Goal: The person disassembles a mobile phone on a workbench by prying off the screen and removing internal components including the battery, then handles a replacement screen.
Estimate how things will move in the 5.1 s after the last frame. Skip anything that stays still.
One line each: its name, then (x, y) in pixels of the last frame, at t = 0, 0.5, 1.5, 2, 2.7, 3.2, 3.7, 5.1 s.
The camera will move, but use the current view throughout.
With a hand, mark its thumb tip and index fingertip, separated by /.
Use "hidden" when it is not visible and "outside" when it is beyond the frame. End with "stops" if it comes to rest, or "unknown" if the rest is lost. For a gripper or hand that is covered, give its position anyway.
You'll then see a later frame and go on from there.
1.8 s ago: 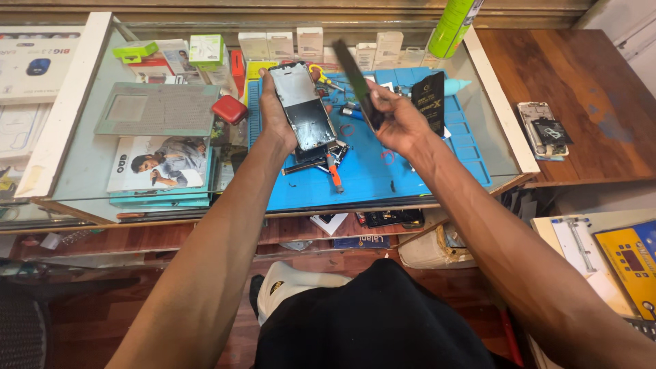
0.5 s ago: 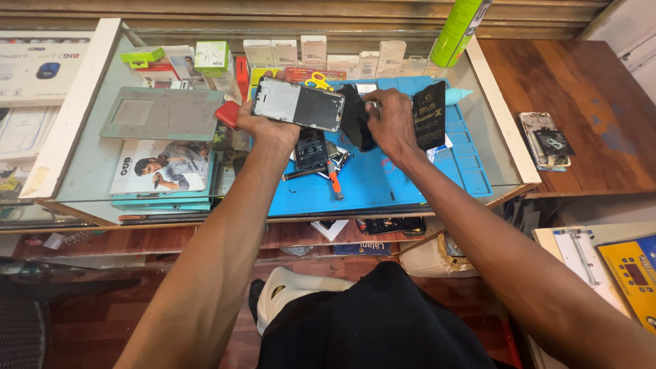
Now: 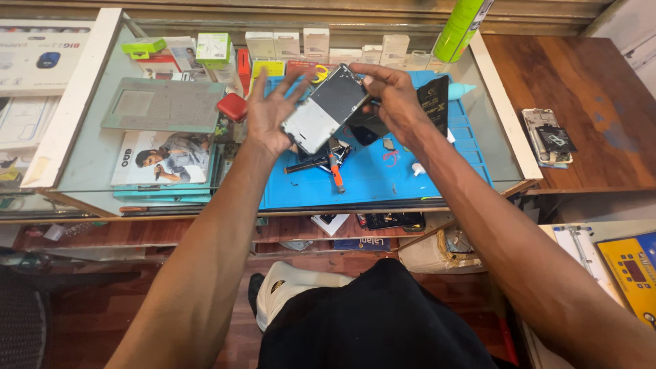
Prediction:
silver and black phone chassis: (324, 110) (326, 106) (322, 116) (295, 140) (289, 149) (309, 141) (325, 118) (329, 103)
left hand: (261, 65)/(303, 64) (306, 77)/(342, 85) (308, 78)/(345, 96) (292, 101)/(319, 134) (296, 112)/(314, 145) (308, 101)/(335, 130) (322, 79)/(350, 100) (322, 64)/(352, 88)
right hand: (365, 80)/(350, 70) (372, 62)/(354, 58) (354, 80)/(353, 82) (330, 121)/(330, 118) (329, 135)/(329, 134) (351, 120)/(356, 122) (372, 95)/(373, 94) (388, 62)/(378, 70)

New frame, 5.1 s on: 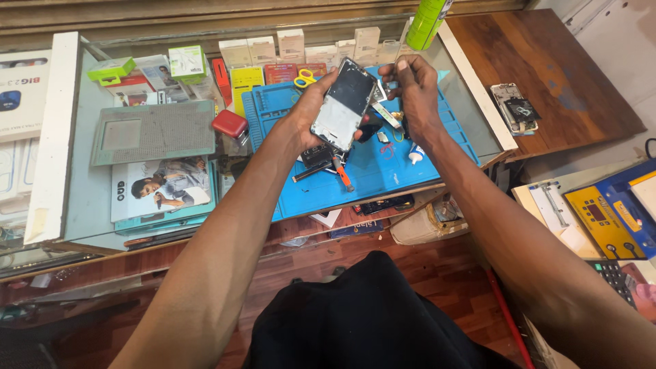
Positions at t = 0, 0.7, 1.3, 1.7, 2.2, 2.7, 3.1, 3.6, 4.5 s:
silver and black phone chassis: (344, 105) (322, 53) (324, 86) (326, 82) (333, 77) stops
left hand: (335, 67)/(365, 87) (284, 24)/(334, 24) (291, 61)/(333, 62) (298, 56)/(337, 62) (305, 47)/(341, 54) (300, 47)/(342, 48) (298, 48)/(344, 52) (293, 49)/(346, 51) (298, 49)/(337, 48)
right hand: (400, 59)/(390, 67) (349, 88)/(345, 72) (338, 125)/(340, 118) (339, 126)/(337, 117) (341, 118)/(341, 113) (349, 107)/(347, 104) (353, 104)/(351, 100) (361, 106)/(359, 98) (346, 121)/(338, 109)

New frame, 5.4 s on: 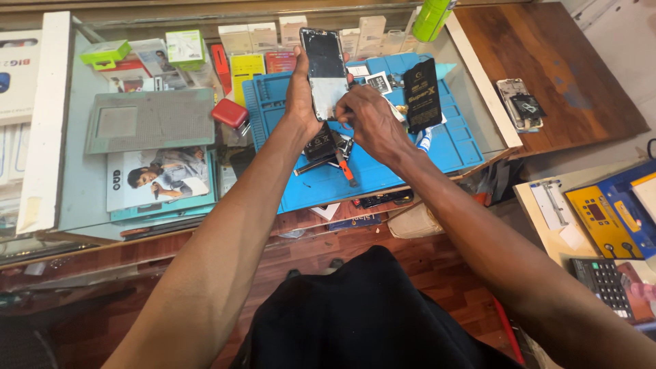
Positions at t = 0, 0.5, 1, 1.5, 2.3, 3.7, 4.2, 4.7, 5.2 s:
silver and black phone chassis: (326, 76) (312, 62) (321, 63) (328, 61) (322, 55) (333, 55) (335, 53) (328, 54) (325, 57)
left hand: (294, 46)/(343, 54) (276, 35)/(319, 34) (287, 35)/(330, 34) (298, 28)/(337, 36) (288, 24)/(336, 29) (304, 22)/(344, 27) (304, 20)/(347, 22) (293, 24)/(340, 24) (291, 26)/(336, 27)
right hand: (351, 118)/(346, 117) (364, 105)/(363, 101) (353, 107)/(349, 101) (369, 111)/(354, 102) (370, 63)/(366, 68) (350, 107)/(348, 103) (354, 101)/(356, 95) (366, 84)/(365, 85) (359, 100)/(355, 93)

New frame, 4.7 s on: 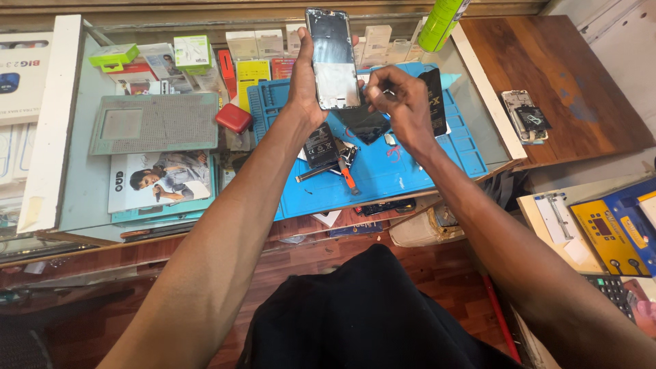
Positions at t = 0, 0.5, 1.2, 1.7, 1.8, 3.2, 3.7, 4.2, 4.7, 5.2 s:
silver and black phone chassis: (332, 60) (329, 63) (299, 82) (224, 92) (221, 91) (499, 158) (576, 243) (562, 282) (606, 301) (612, 297)
glossy black replacement screen: hidden hidden hidden hidden hidden (582, 272) (582, 272) (592, 312) (599, 342) outside
left hand: (298, 30)/(345, 31) (296, 32)/(341, 34) (272, 49)/(312, 68) (175, 62)/(225, 62) (170, 60)/(227, 63) (491, 121)/(520, 140) (583, 207)/(601, 241) (585, 256)/(590, 287) (629, 276)/(635, 306) (626, 268)/(639, 291)
right hand: (369, 91)/(368, 92) (362, 107)/(358, 99) (331, 130)/(321, 119) (283, 134)/(272, 125) (276, 137)/(263, 126) (528, 230)/(537, 229) (621, 293)/(630, 300) (612, 331)/(625, 338) (634, 363)/outside outside

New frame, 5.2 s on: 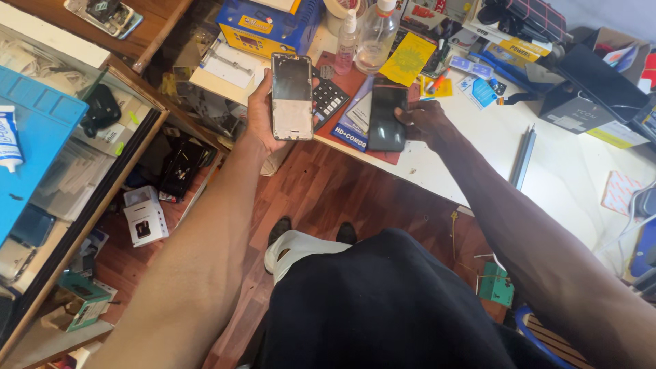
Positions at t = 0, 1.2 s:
silver and black phone chassis: (292, 97) (328, 74)
glossy black replacement screen: (387, 118) (382, 100)
left hand: (266, 68)/(302, 70) (310, 38)/(344, 56)
right hand: (397, 112)/(402, 111) (388, 97)/(407, 98)

